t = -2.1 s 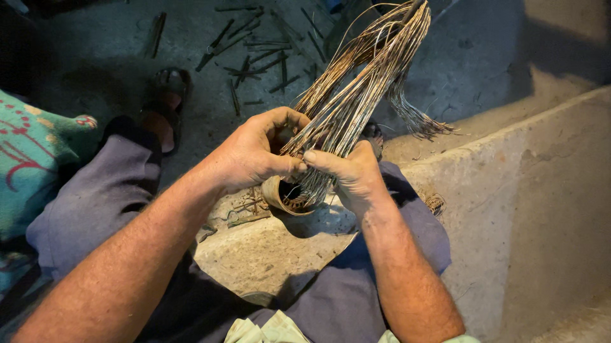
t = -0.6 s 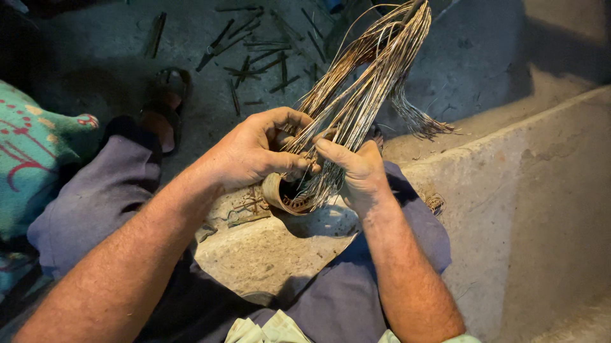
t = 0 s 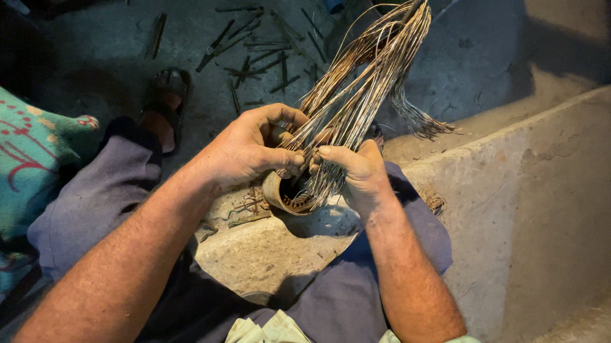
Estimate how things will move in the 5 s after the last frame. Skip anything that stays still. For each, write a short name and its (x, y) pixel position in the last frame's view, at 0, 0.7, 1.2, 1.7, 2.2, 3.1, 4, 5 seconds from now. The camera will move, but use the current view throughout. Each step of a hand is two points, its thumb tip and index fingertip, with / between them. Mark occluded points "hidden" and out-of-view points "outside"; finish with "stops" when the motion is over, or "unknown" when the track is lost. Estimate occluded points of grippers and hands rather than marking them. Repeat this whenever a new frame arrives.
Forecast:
left hand: (303, 159)/(309, 126) (304, 162)/(310, 127) (306, 167)/(305, 123) (305, 157)/(309, 127) (307, 162)/(309, 132) (309, 160)/(310, 129) (308, 160)/(307, 136) (301, 149)/(302, 143)

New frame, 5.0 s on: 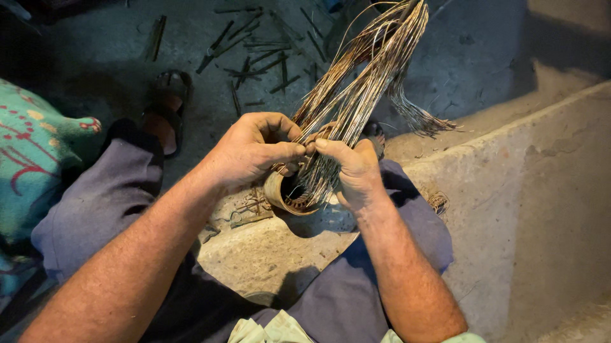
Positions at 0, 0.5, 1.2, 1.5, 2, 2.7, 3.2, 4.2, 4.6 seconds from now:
left hand: (301, 149)/(302, 143) (304, 160)/(301, 150) (300, 158)/(299, 149) (306, 155)/(307, 149) (316, 145)/(316, 139) (313, 154)/(315, 151) (300, 153)/(301, 150) stops
right hand: (321, 141)/(315, 135) (320, 143)/(316, 134) (322, 144)/(314, 137) (328, 138)/(323, 135) (334, 131)/(327, 142) (329, 135)/(324, 135) (317, 148)/(309, 136) (316, 146)/(310, 137) (317, 140)/(313, 131)

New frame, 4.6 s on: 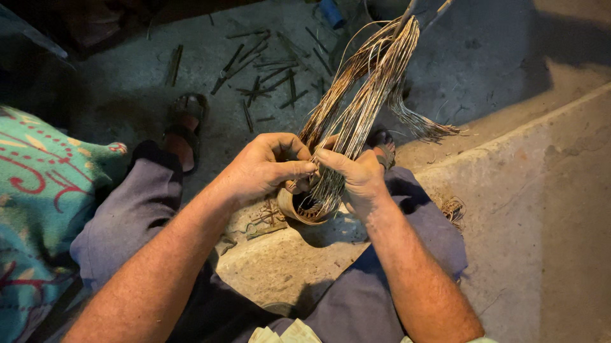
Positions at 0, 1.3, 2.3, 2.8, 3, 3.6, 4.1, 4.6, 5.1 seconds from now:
long copper wire bundle: (365, 97) (365, 97) (366, 97) (366, 96) (365, 96) (350, 78) (351, 49) (317, 51) (309, 65)
pair of thin wooden sticks: (372, 99) (372, 99) (372, 99) (372, 99) (372, 99) (372, 99) (360, 116) (343, 102) (343, 105)
left hand: (313, 165)/(308, 163) (310, 164)/(306, 165) (312, 169)/(306, 166) (316, 171)/(309, 169) (309, 170)/(305, 167) (349, 108)/(328, 80) (375, 77)/(329, 60) (334, 67)/(341, 39) (316, 85)/(319, 76)
right hand: (325, 151)/(321, 143) (325, 155)/(319, 149) (324, 154)/(321, 147) (320, 150)/(319, 148) (319, 152)/(317, 150) (293, 155)/(289, 144) (272, 170)/(267, 135) (295, 176)/(302, 143) (355, 119)/(385, 78)

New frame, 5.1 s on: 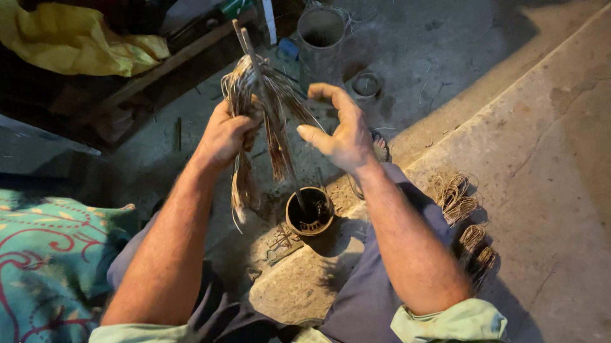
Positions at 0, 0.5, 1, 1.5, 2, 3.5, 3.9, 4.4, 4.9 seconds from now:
long copper wire bundle: (250, 100) (253, 140) (253, 135) (267, 122) (266, 90) (234, 183) (232, 185) (220, 181) (227, 201)
pair of thin wooden sticks: (273, 122) (268, 153) (271, 154) (282, 163) (286, 124) stops
left hand: (261, 114)/(261, 106) (260, 162)/(262, 153) (258, 153)/(260, 140) (262, 147)/(263, 126) (268, 142)/(266, 114) (231, 182)/(191, 149) (227, 182)/(193, 155) (194, 166)/(195, 163) (186, 223)/(224, 146)
right hand: (302, 129)/(314, 89) (269, 160)/(264, 126) (270, 159)/(269, 135) (286, 153)/(279, 126) (315, 140)/(311, 119) (260, 243)/(242, 189) (252, 256)/(237, 188) (250, 236)/(244, 200) (254, 256)/(245, 234)

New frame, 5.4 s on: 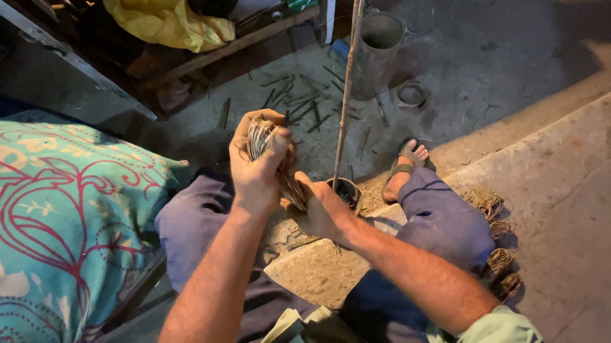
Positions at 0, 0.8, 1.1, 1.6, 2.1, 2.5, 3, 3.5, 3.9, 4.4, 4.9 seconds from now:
long copper wire bundle: (279, 167) (272, 173) (280, 177) (269, 182) (264, 169) (281, 161) (282, 177) (302, 194) (308, 193) (284, 169) (298, 192)
left hand: (284, 133)/(280, 120) (255, 156)/(246, 110) (272, 146)/(257, 116) (246, 157)/(247, 118) (223, 123)/(221, 119) (272, 183)/(229, 129) (260, 169)/(257, 168) (284, 234)/(290, 224) (290, 244)/(293, 227) (256, 155)/(256, 146) (263, 229)/(264, 214)
right hand: (287, 206)/(290, 191) (299, 200)/(302, 180) (296, 206)/(300, 187) (289, 226)/(282, 203) (307, 192)/(301, 178) (310, 198)/(298, 186) (317, 194)/(310, 180) (318, 173)/(324, 174) (318, 170)/(324, 169) (317, 188)/(306, 173) (317, 181)/(318, 177)

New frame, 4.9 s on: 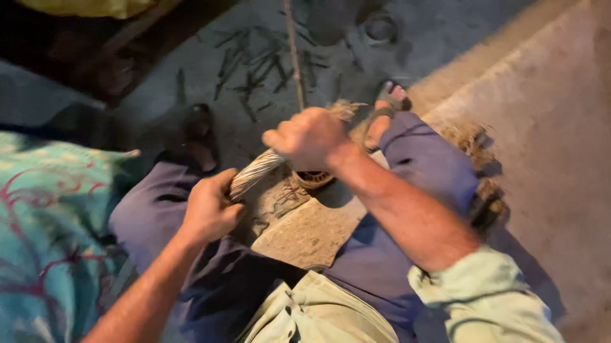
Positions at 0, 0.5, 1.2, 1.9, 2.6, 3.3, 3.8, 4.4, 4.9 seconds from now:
long copper wire bundle: (267, 162) (297, 72) (504, 245) (490, 237) (479, 224) (486, 243) (552, 186) (241, 160) (252, 145)
folded copper wire bundle: (485, 192) (485, 192) (485, 192) (485, 192) (485, 192) (507, 232) hidden (190, 179) (192, 168)
folded copper wire bundle: (492, 212) (492, 212) (492, 212) (492, 212) (492, 212) (505, 240) hidden (188, 188) (207, 172)
left hand: (240, 206)/(237, 191) (210, 157)/(188, 146) (232, 185)/(219, 154) (236, 201)/(228, 175) (234, 206)/(228, 180) (241, 204)/(235, 179) (326, 230)/(330, 145) (254, 169)/(240, 126) (294, 195)/(291, 164)
right hand: (283, 146)/(283, 142) (356, 82)/(351, 62) (479, 250)/(485, 249) (469, 242)/(476, 249) (438, 227)/(481, 241) (473, 251)/(481, 250) (460, 252)/(469, 204) (273, 237)/(269, 182) (278, 220)/(278, 169)

